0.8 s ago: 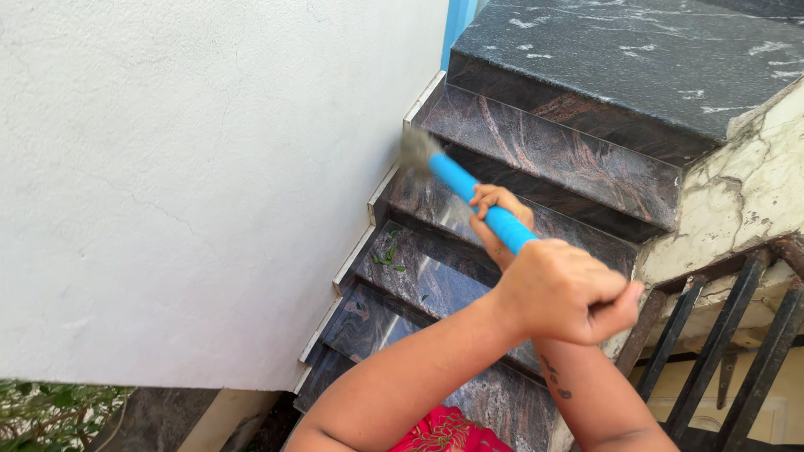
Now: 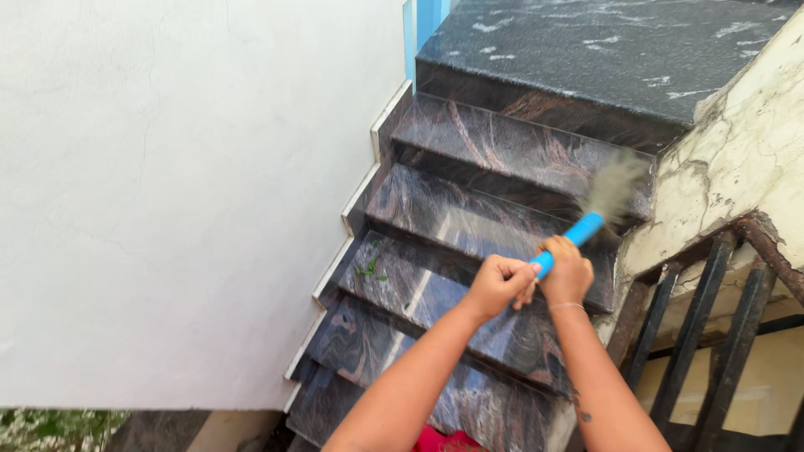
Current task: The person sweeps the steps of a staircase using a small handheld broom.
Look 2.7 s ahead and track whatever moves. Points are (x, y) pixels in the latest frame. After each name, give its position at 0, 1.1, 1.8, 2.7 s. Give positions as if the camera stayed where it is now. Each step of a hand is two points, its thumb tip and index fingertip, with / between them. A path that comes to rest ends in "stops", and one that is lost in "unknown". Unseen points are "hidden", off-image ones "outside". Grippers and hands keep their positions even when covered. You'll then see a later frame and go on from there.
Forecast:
small broom with blue handle: (582, 231) (434, 319) (440, 324) (478, 382)
left hand: (535, 269)/(522, 293) (398, 374)/(406, 380) (408, 355)/(416, 366) (481, 449)/(480, 421)
right hand: (538, 254)/(539, 252) (410, 349)/(410, 347) (417, 348)/(414, 346) (466, 413)/(466, 411)

